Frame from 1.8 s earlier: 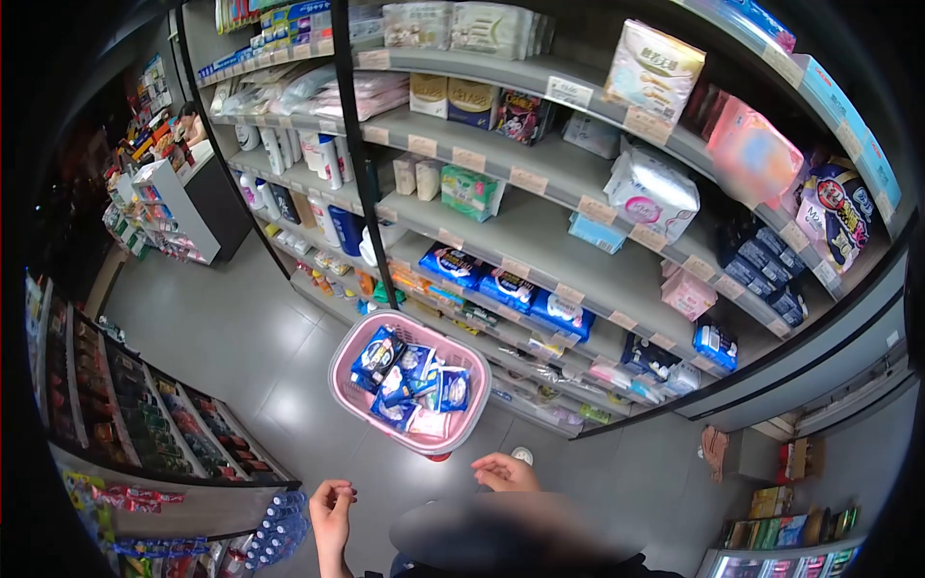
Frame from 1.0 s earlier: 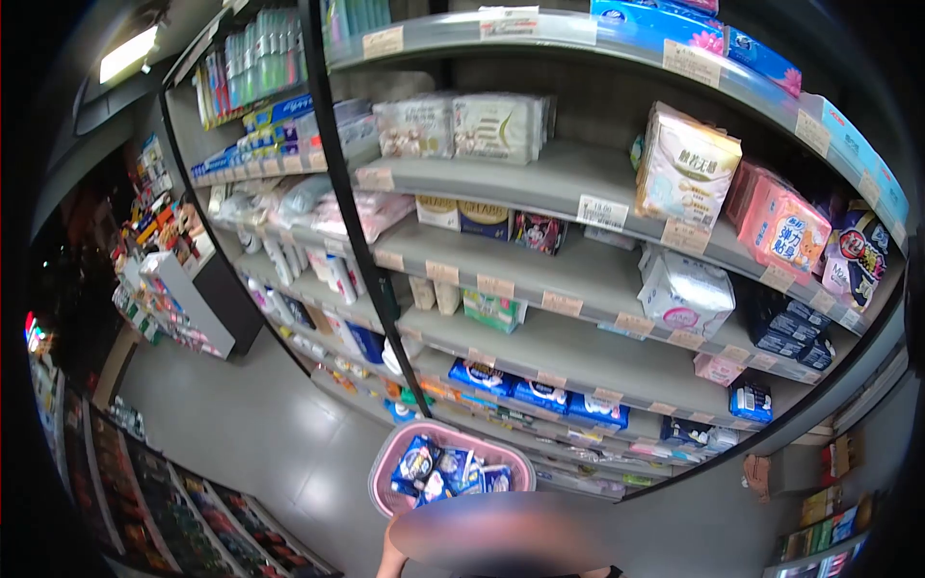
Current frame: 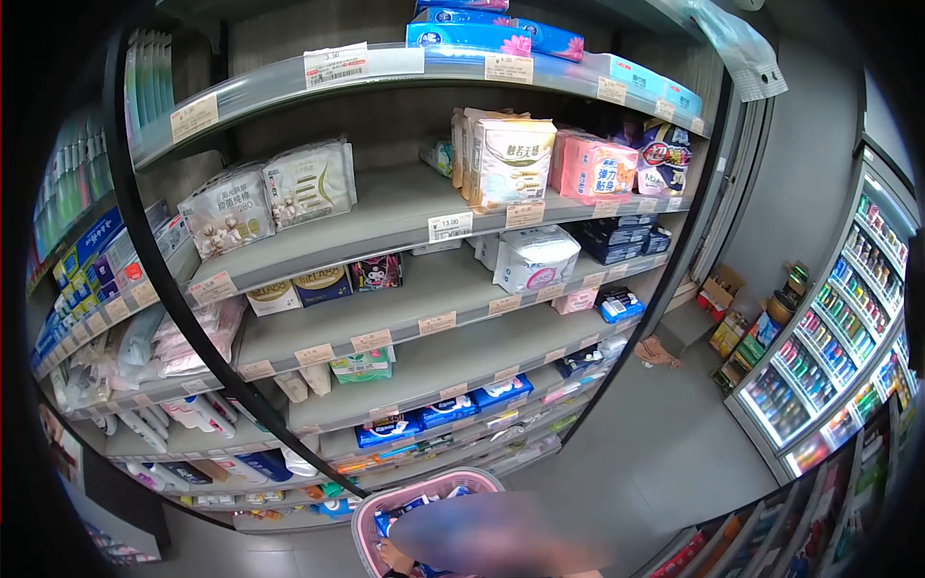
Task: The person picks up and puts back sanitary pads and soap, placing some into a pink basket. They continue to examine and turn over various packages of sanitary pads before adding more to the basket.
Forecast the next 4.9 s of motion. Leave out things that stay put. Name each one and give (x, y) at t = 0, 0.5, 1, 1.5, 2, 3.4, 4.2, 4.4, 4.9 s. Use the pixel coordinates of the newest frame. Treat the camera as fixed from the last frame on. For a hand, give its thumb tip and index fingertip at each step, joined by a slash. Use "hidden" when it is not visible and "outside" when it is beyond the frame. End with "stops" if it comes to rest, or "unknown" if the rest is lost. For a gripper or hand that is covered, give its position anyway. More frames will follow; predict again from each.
black and blue 350 sanitary pad pack: (409, 527) (414, 522) (440, 530) (476, 550) (528, 507) (380, 431) (392, 428) stops
left hand: (415, 547)/(382, 542) (423, 538)/(412, 538) (444, 561)/(427, 533) (457, 557)/(447, 532) (503, 513)/(490, 500) (362, 430)/(343, 440) (429, 490)/(424, 494) (459, 502)/(431, 501) (472, 504)/(452, 499)
right hand: (542, 555)/(537, 549) (544, 558)/(539, 550) (500, 567)/(498, 555) (504, 570)/(503, 557) (569, 517)/(568, 496) (652, 428)/(647, 421) (632, 436)/(625, 430) (627, 444)/(621, 438) (628, 432)/(622, 427)

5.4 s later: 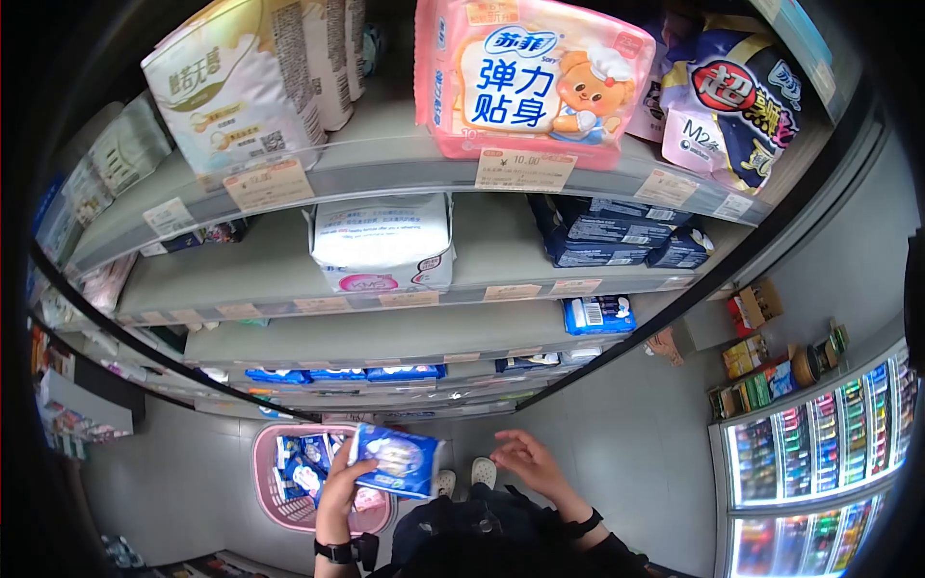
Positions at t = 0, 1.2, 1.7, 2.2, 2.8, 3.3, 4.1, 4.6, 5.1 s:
blue sanitary pad pack with white edges: (395, 461) (515, 418) (506, 451) (467, 475) (360, 571) (359, 527) (315, 259) hidden hidden
left hand: (375, 465)/(367, 438) (487, 462)/(452, 404) (486, 480)/(452, 431) (451, 494)/(420, 456) (346, 573)/(324, 531) (313, 561)/(302, 533) (307, 565)/(300, 548) (309, 576)/(301, 562) (313, 568)/(307, 556)
right hand: (500, 457)/(497, 437) (533, 460)/(544, 417) (529, 465)/(518, 425) (496, 472)/(501, 451) (387, 565)/(379, 532) (380, 533)/(378, 499) (343, 248)/(339, 226) (343, 270)/(340, 246) (295, 396)/(292, 390)

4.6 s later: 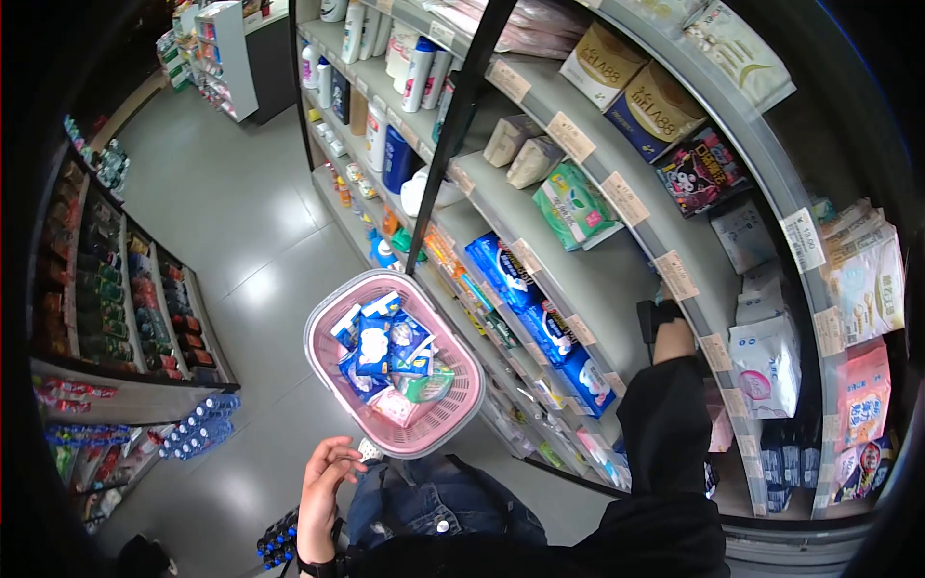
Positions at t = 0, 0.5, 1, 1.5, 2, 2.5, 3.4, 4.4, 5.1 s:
blue sanitary pad pack with white edges: (408, 338) (408, 338) (408, 338) (411, 344) (408, 345) (430, 364) (427, 373) hidden (634, 249)
left hand: (345, 463)/(349, 441) (356, 457)/(359, 438) (322, 415)/(330, 401) (271, 372)/(283, 364) (280, 352)/(292, 345) (351, 347)/(365, 335) (378, 355)/(395, 321) (324, 366)/(334, 344) (315, 357)/(326, 340)
right hand: (648, 293)/(664, 280) (588, 351)/(586, 342) (425, 374)/(435, 366) (401, 351)/(420, 357) (404, 363)/(413, 363) (444, 387)/(449, 369) (450, 389)/(474, 359) (665, 280)/(672, 279) (552, 291)/(554, 287)

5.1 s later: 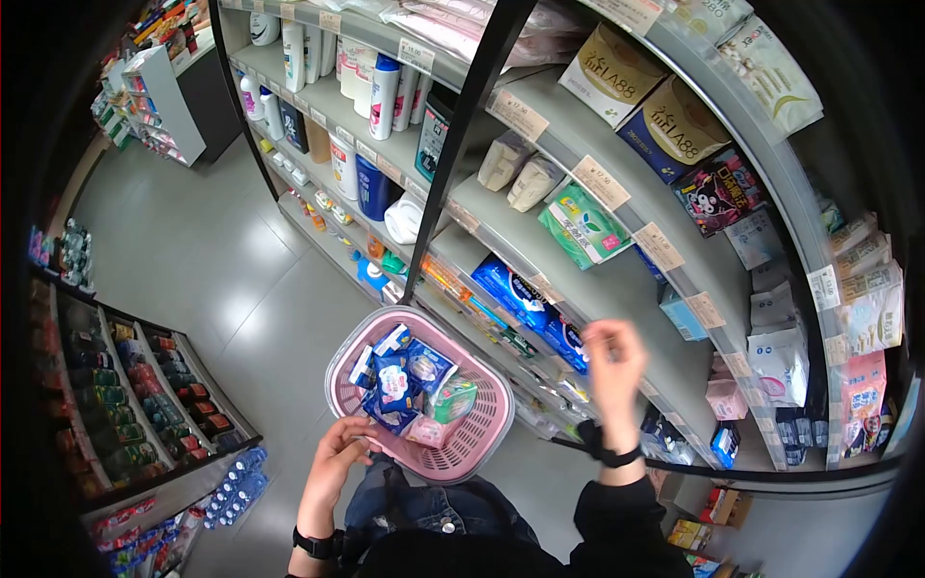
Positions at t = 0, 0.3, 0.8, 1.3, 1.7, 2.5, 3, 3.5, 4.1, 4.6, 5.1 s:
blue sanitary pad pack with white edges: (428, 366) (428, 366) (424, 363) (451, 381) (517, 382) (643, 285) (651, 270) stops
left hand: (364, 444)/(367, 421) (346, 453)/(349, 433) (326, 475)/(326, 456) (333, 452)/(337, 433) (369, 429)/(376, 410) (359, 433)/(366, 414) (346, 441)/(352, 423) unknown
right hand: (585, 333)/(587, 328) (439, 388)/(441, 378) (426, 368)/(435, 372) (470, 385)/(473, 376) (546, 393)/(554, 377) (654, 295)/(675, 279) (666, 269)/(684, 259) (422, 395)/(431, 375) (429, 383)/(442, 372) (426, 386)/(444, 371) (454, 407)/(446, 388)

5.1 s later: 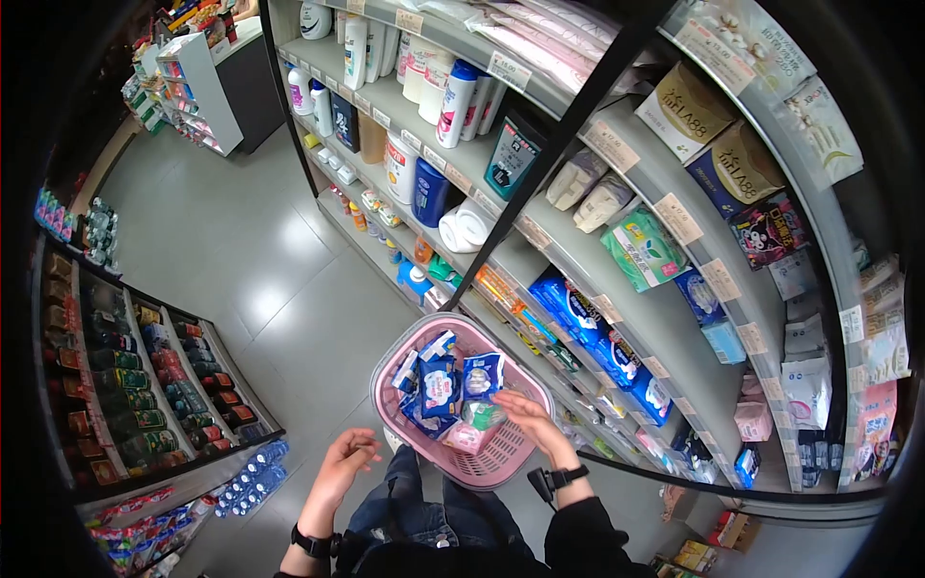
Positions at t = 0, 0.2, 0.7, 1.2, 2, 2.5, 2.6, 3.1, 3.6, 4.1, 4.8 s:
blue sanitary pad pack with white edges: (483, 376) (491, 402) (519, 436) (636, 380) (689, 303) stops
blue sanitary pad pack with white edges: (438, 347) (438, 347) (438, 347) (438, 347) (438, 347) (438, 347) (438, 347) (438, 347) (440, 345) (455, 357) (504, 431)
left hand: (370, 450)/(374, 436) (413, 433)/(412, 406) (492, 443)/(493, 401) (476, 446)/(480, 411) (424, 452)/(427, 428) (424, 453)/(428, 432) (424, 453)/(429, 433) (389, 456)/(391, 435) (333, 466)/(333, 448) (329, 464)/(330, 446) (477, 445)/(482, 411)
right hand: (507, 417)/(498, 398) (566, 462)/(526, 434) (547, 462)/(562, 426) (647, 406)/(668, 385) (706, 314)/(719, 306) (706, 309)/(722, 300) (706, 308)/(722, 301) (557, 364)/(561, 357) (425, 364)/(425, 345) (456, 372)/(464, 367) (531, 460)/(559, 443)

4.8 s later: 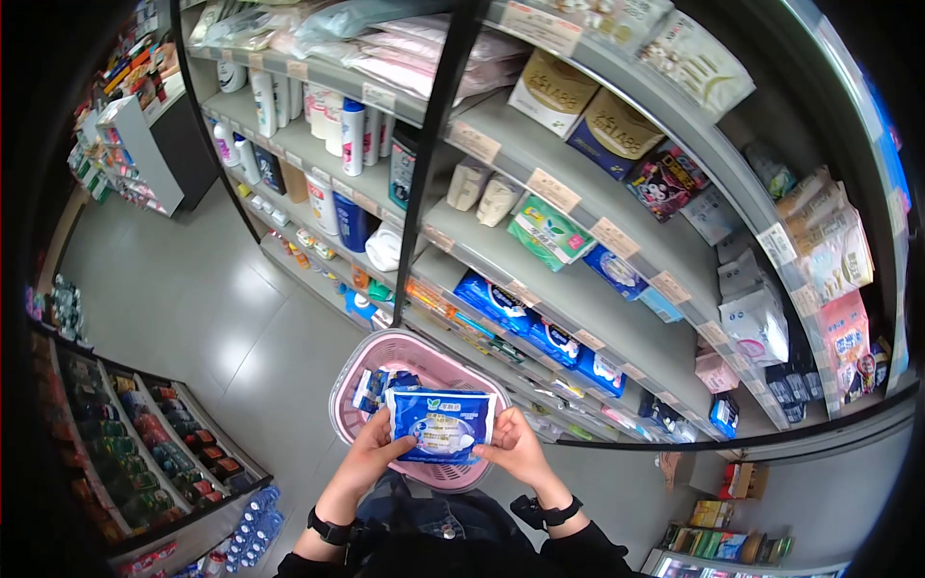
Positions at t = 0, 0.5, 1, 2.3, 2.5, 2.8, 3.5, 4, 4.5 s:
blue sanitary pad pack with white edges: (441, 425) (583, 351) (622, 285) (643, 280) stops
blue sanitary pad pack with white edges: (367, 390) (367, 390) (367, 390) (373, 390) (371, 391) (392, 382) (490, 413) (479, 410) (624, 306)
left hand: (415, 441)/(415, 409) (422, 442)/(424, 412) (394, 448)/(396, 425) (383, 417)/(372, 405) (380, 417)/(375, 408) (392, 412)/(392, 398) (453, 445)/(452, 403) (463, 444)/(459, 400) (426, 449)/(428, 424)
right hand: (474, 449)/(498, 429) (586, 377)/(612, 347) (634, 295)/(653, 282) (564, 453)/(568, 441) (551, 449)/(554, 435) (529, 442)/(528, 426) (509, 440)/(520, 390) (506, 448)/(511, 403) (635, 330)/(653, 316)

